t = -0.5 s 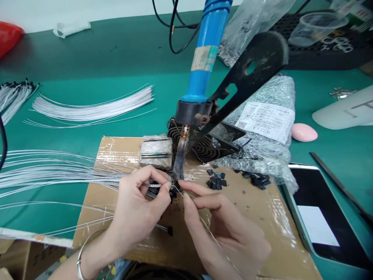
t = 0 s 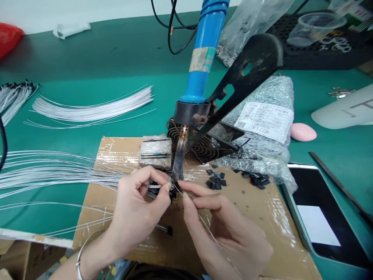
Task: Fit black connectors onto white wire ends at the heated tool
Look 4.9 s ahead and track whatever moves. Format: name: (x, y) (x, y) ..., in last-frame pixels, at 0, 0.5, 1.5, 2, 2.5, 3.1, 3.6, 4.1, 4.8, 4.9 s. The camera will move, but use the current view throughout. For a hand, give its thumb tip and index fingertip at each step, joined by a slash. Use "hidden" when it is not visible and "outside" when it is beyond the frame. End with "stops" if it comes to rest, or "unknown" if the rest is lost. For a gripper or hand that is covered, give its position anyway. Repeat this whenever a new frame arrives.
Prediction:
thin silver solder wire: (210, 232) (209, 232) (209, 233) (209, 234) (281, 207) (266, 202) (259, 200) (256, 203) (253, 206) (252, 205)
white wires with black connector: (90, 180) (90, 180) (89, 182) (88, 182) (76, 191) hidden hidden hidden hidden hidden
small bunch of white wires: hidden hidden hidden hidden hidden hidden (99, 100) (86, 123) (102, 115) (104, 115)
left hand: (169, 184)/(169, 192) (168, 184)/(169, 191) (167, 184)/(168, 192) (167, 184)/(168, 192) (148, 187)/(154, 191) (124, 118)/(124, 112) (99, 103)/(100, 107) (100, 119)/(100, 120) unknown
right hand: (184, 198)/(184, 209) (182, 198)/(183, 209) (182, 198)/(180, 207) (182, 199)/(181, 208) (303, 199)/(259, 185) (281, 195)/(251, 192) (269, 193)/(246, 193) (266, 195)/(243, 195) (255, 195)/(234, 194) (252, 194)/(233, 193)

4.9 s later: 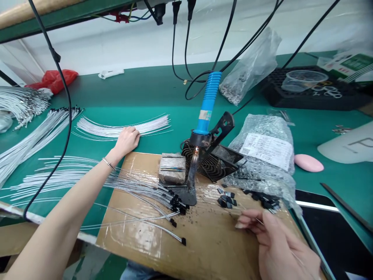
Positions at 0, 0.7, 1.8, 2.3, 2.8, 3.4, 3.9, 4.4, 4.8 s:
thin silver solder wire: (262, 224) (263, 227) (234, 270) (233, 271) (241, 271) (223, 259) (219, 225) (214, 227) (216, 228)
small bunch of white wires: (130, 133) (129, 128) (120, 195) (123, 197) (129, 211) (125, 186) stops
left hand: (141, 138)/(141, 131) (136, 127)/(134, 125) (130, 198)/(133, 210) (132, 200)/(134, 212) (134, 209)/(126, 224) (179, 231)/(185, 241) (185, 211)/(179, 218) stops
right hand: (260, 210)/(245, 213) (254, 208)/(240, 213) (193, 238)/(196, 249) (196, 240)/(198, 256) (201, 242)/(207, 261) (189, 231)/(191, 251) (220, 210)/(197, 215) (193, 210)/(184, 211) (192, 212)/(186, 214)

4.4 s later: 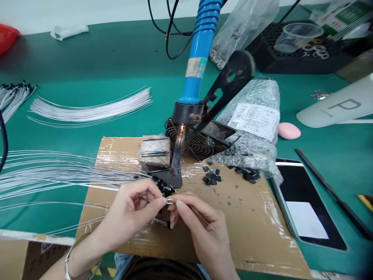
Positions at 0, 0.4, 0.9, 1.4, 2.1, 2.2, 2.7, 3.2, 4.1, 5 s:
small bunch of white wires: (90, 185) (90, 187) (90, 188) (89, 188) (89, 190) (89, 190) (89, 193) (86, 199) stops
right hand: (177, 200)/(168, 201) (175, 203)/(169, 204) (176, 203)/(170, 209) (175, 203)/(172, 214) (176, 199)/(171, 210) (175, 200)/(171, 210) (175, 200)/(169, 206) (174, 199)/(168, 199) (173, 202)/(173, 213) (176, 201)/(172, 210)

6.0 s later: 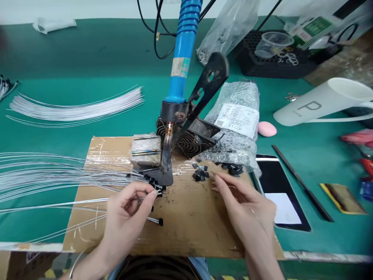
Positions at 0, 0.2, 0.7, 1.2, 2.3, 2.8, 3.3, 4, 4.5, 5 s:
thin silver solder wire: (244, 198) (238, 207) (235, 207) (229, 213) (201, 214) (201, 213) (199, 213) (192, 211) (194, 208) (195, 209)
small bunch of white wires: (79, 202) (75, 200) (72, 200) (74, 202) (79, 192) (80, 191) (80, 189) (82, 179) (83, 176) (82, 176)
small black connector: hidden (204, 174) (210, 177) (195, 186) (165, 192) (166, 192) (166, 186) (164, 178) stops
left hand: (151, 192)/(153, 193) (152, 192)/(155, 195) (153, 193)/(156, 198) (154, 189)/(158, 194) (159, 192)/(162, 202) (161, 190)/(162, 201) (158, 186)/(158, 192) (156, 175)/(158, 181) (158, 173)/(160, 179) (158, 173)/(161, 178)
right hand: (214, 178)/(210, 176) (208, 176)/(206, 174) (213, 179)/(210, 180) (196, 183)/(192, 181) (167, 189)/(164, 192) (172, 186)/(165, 189) (190, 191)/(191, 211) (176, 189)/(180, 203) stops

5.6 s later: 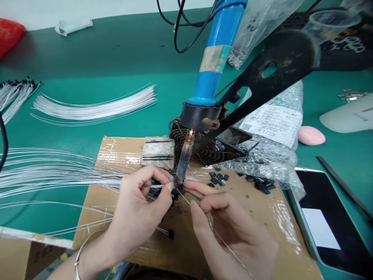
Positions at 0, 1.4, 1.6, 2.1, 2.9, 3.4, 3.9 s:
right hand: (192, 201)/(198, 219) (188, 202)/(195, 217) (190, 203)/(195, 218) (189, 201)/(194, 215) (188, 203)/(192, 216) stops

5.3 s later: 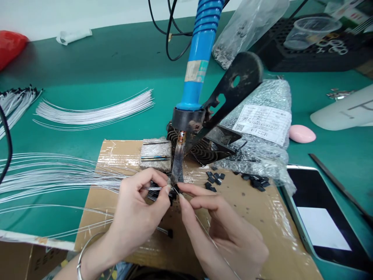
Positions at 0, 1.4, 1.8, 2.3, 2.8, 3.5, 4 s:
thin silver solder wire: (207, 235) hidden (257, 198) (255, 198) (254, 211) (230, 264) (216, 259)
small bunch of white wires: (89, 184) (74, 186) hidden hidden hidden hidden hidden
small black connector: (174, 190) (161, 190) hidden hidden hidden hidden hidden
small bunch of white wires: hidden hidden hidden (107, 109) (69, 191) (103, 211) (100, 193)
left hand: (168, 185)/(171, 194) (151, 186)/(155, 193) (119, 123)/(122, 121) (111, 108)/(111, 110) (69, 185)/(59, 199) (105, 204)/(96, 216) (164, 239)/(180, 240)

